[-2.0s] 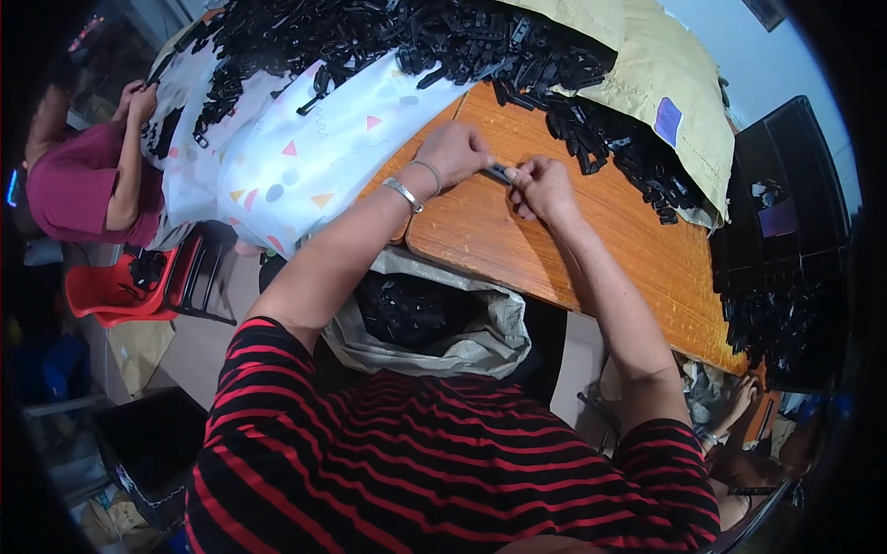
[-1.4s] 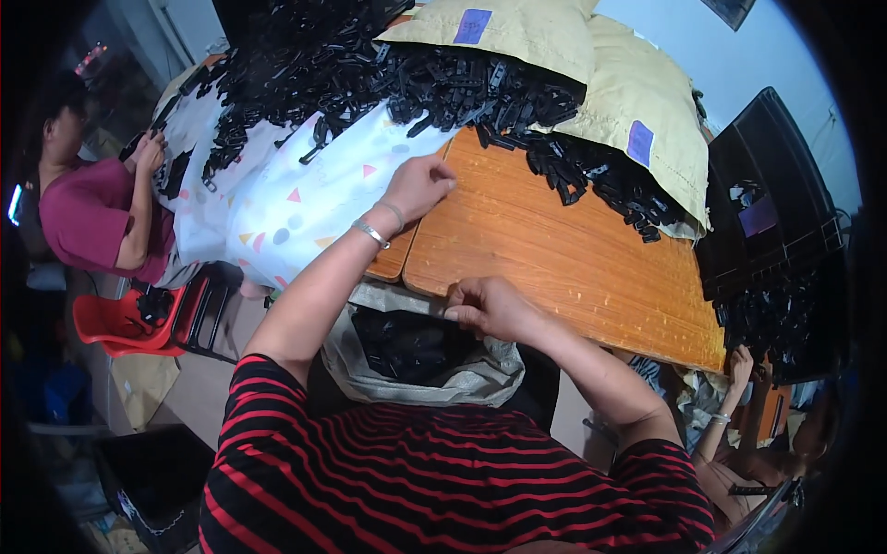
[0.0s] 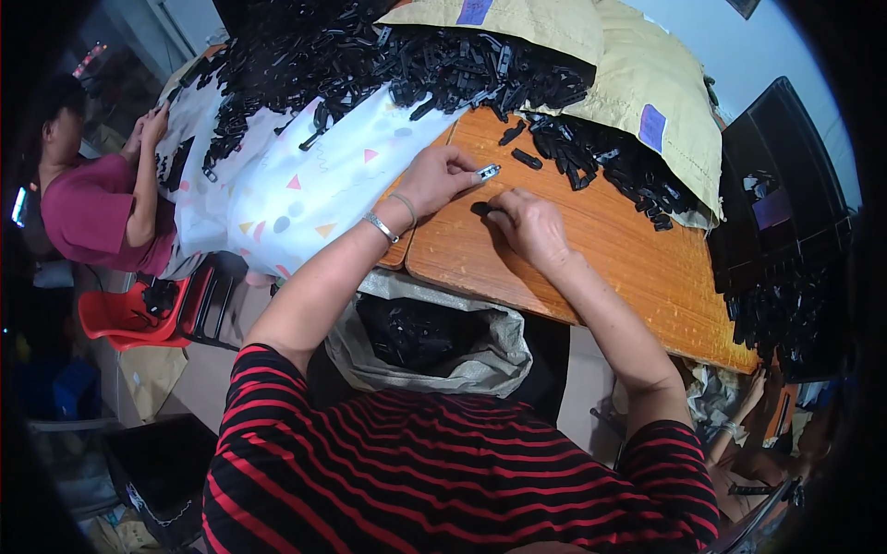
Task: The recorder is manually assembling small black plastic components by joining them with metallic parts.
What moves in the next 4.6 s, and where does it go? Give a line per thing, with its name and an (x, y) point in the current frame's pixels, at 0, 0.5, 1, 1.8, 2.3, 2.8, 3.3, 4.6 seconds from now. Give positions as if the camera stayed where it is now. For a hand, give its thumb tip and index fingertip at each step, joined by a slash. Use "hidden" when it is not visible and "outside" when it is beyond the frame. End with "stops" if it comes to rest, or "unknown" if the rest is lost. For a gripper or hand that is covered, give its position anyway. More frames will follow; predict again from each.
black perforated plastic strip: (486, 173) (496, 202) (495, 207) hidden hidden hidden hidden hidden
black perforated plastic strip: (511, 133) (511, 133) (511, 133) (511, 133) (510, 130) (489, 156) (497, 190) hidden
black plastic clip base: (527, 158) (527, 158) (527, 158) (527, 158) (512, 147) (493, 196) (496, 198) hidden
left hand: (476, 176)/(471, 173) (488, 190)/(478, 193) (487, 195)/(479, 195) (474, 193)/(467, 192) (501, 138)/(494, 130) (483, 165)/(481, 170) (488, 175)/(482, 176) (406, 80)/(394, 63)
right hand: (495, 212)/(501, 201) (512, 192)/(512, 198) (503, 204)/(511, 212) (476, 277)/(486, 274) (514, 155)/(515, 144) (506, 184)/(507, 175) (508, 186)/(515, 195) (521, 128)/(524, 120)

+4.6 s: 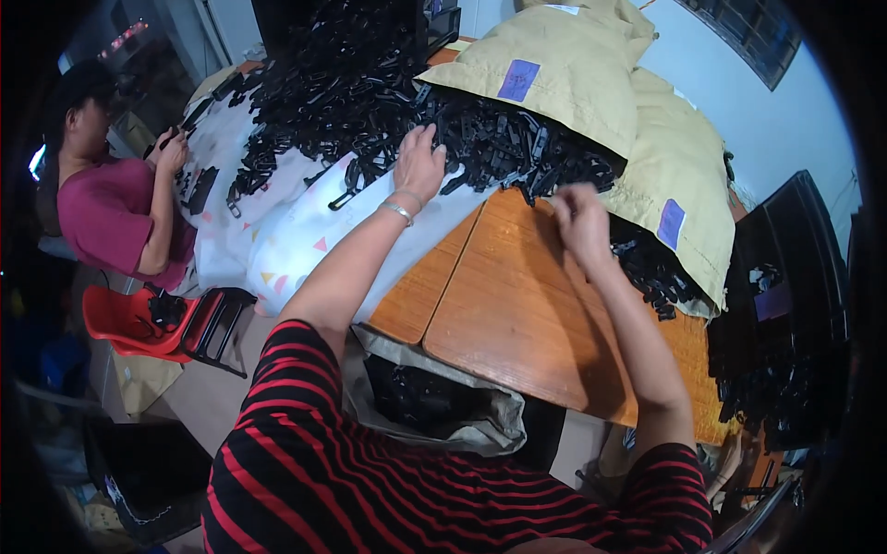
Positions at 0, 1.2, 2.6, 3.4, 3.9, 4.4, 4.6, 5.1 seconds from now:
heap of black plastic strips: (496, 141) (510, 176) (501, 201) stops
heap of black plastic clip bases: (638, 260) (638, 260) (638, 261) (633, 274) (620, 267) (613, 269) (611, 273) (610, 299)
left hand: (441, 147)/(431, 126) (490, 148)/(483, 128) (470, 284)/(473, 238) (468, 288)/(475, 247) (460, 291)/(470, 252) (465, 288)/(474, 249) stops
right hand: (546, 214)/(550, 206) (534, 156)/(544, 138) (611, 218)/(627, 197) (585, 258)/(594, 235) (650, 213)/(658, 200) (637, 202)/(645, 186) (622, 214)/(640, 212) (601, 231)/(619, 211)

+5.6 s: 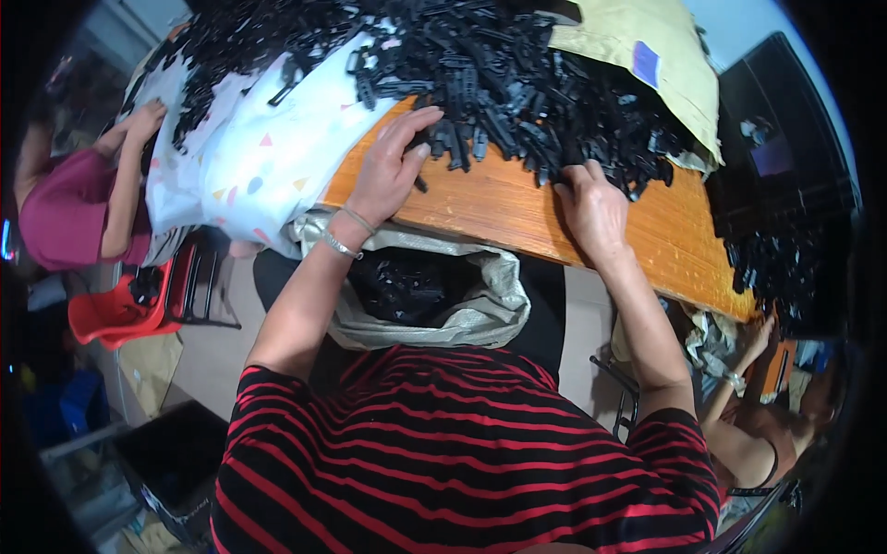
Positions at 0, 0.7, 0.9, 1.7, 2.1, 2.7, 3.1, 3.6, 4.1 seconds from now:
black perforated plastic strip: (419, 181) (415, 179) (445, 181) (490, 198) (487, 203) hidden hidden hidden hidden
black plastic clip base: hidden (522, 193) (472, 208) (486, 206) (485, 210) hidden hidden hidden hidden
black perforated plastic strip: hidden hidden hidden hidden hidden (403, 135) (408, 138) (407, 148) (489, 173)
black plastic clip base: hidden hidden hidden hidden hidden hidden (527, 169) (472, 194) (488, 182)
left hand: (426, 151)/(436, 117) (403, 179)/(401, 172) (435, 184)/(433, 176) (480, 186)/(467, 184) (477, 192)/(462, 190) (423, 224)/(417, 214) (406, 145)/(408, 133) (409, 154)/(399, 135) (480, 161)/(468, 157)
right hand: (562, 185)/(568, 178) (524, 204)/(531, 198) (486, 214)/(489, 203) (507, 194)/(512, 203) (501, 198)/(508, 206) (515, 206)/(516, 198) (535, 176)/(532, 165) (485, 189)/(486, 177) (500, 171)/(493, 173)

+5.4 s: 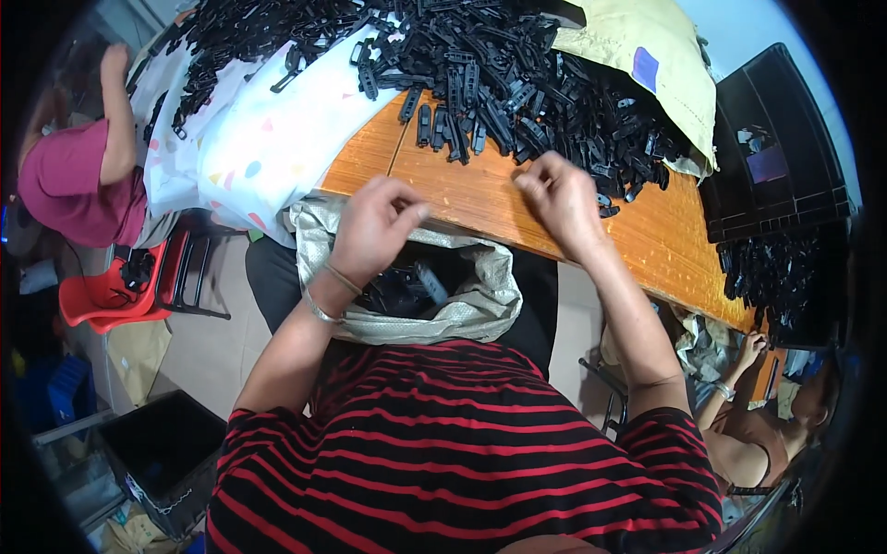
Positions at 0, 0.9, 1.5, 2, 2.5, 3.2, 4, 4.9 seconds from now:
black perforated plastic strip: (424, 125) (421, 129) (463, 162) (469, 193) (473, 193) (475, 209) (473, 179) (474, 180)
black plastic clip base: hidden (459, 199) (464, 197) (470, 200) (474, 199) (480, 184) (468, 190) (473, 189)
left hand: (428, 216)/(419, 209) (414, 146)/(409, 138) (438, 154)/(446, 156) (461, 192)/(453, 189) (462, 188)/(450, 189) (470, 185)/(462, 172) (450, 182)/(461, 171) (462, 175)/(456, 176)
right hand: (519, 180)/(532, 181) (475, 210)/(478, 198) (485, 159)/(478, 148) (483, 187)/(494, 193) (483, 188)/(495, 193) (491, 203)/(507, 205) (493, 175)/(503, 183) (484, 175)/(495, 183)

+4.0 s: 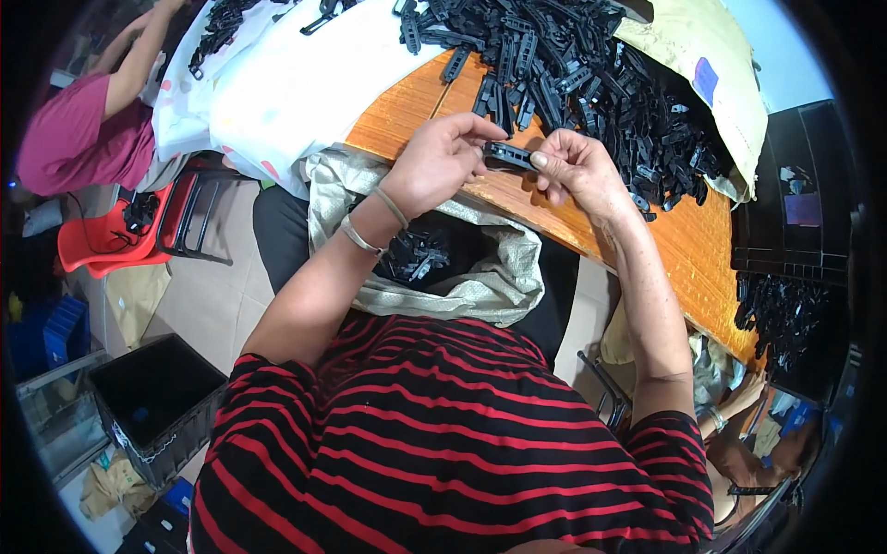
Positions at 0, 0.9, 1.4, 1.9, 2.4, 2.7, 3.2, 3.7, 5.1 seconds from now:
black perforated plastic strip: (511, 154) (511, 155) (510, 166) (522, 161) (518, 144) (527, 147) (519, 150) (521, 157) (534, 158)
black plastic clip base: (504, 165) (508, 164) (507, 146) (503, 165) (508, 165) (511, 164) (519, 161) stops
left hand: (486, 153)/(499, 143) (499, 147)/(491, 147) (494, 152)/(486, 148) (492, 156)/(496, 144) (490, 167)/(484, 137) (498, 172)/(492, 150) (506, 161)/(501, 138) (506, 150)/(499, 143) (503, 143)/(514, 138)
right hand: (533, 153)/(541, 164) (522, 151)/(532, 161) (522, 160)/(536, 168) (543, 162)/(552, 171) (538, 143)/(543, 154) (549, 147)/(553, 156) (539, 151)/(546, 163) (534, 153)/(542, 165) (555, 155)/(562, 167)

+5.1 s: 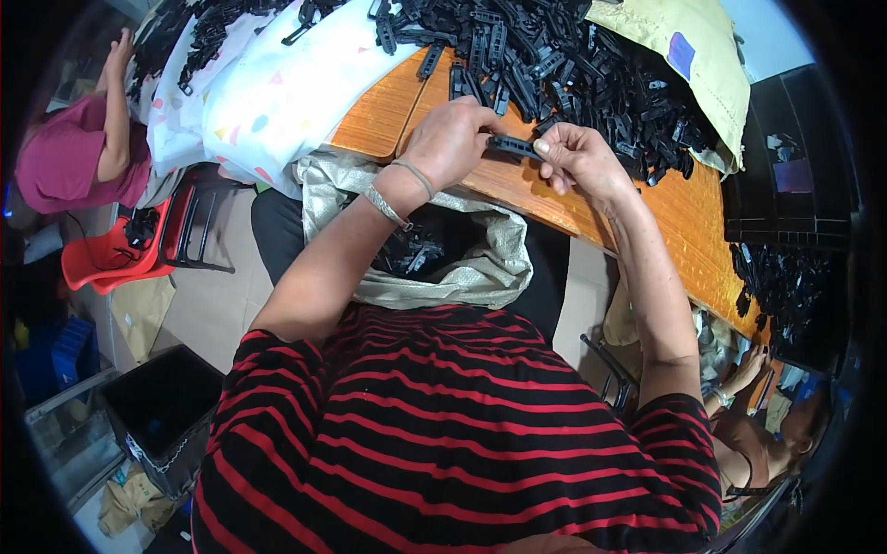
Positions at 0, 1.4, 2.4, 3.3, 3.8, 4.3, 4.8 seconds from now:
black perforated plastic strip: hidden hidden (458, 92) (491, 106) (510, 141) (506, 153) (514, 150)
black plastic clip base: hidden hidden (568, 163) (505, 144) (507, 150) (505, 161) (515, 156)
left hand: (483, 133)/(494, 128) (495, 138)/(484, 134) (447, 176)/(450, 165) (506, 113)/(492, 94) (501, 132)/(489, 132) (496, 147)/(482, 145) (503, 139)/(491, 136)
right hand: (535, 141)/(543, 153) (518, 149)/(529, 160) (574, 172)/(584, 168) (503, 148)/(515, 126) (522, 138)/(525, 147) (518, 148)/(527, 157) (524, 141)/(536, 151)

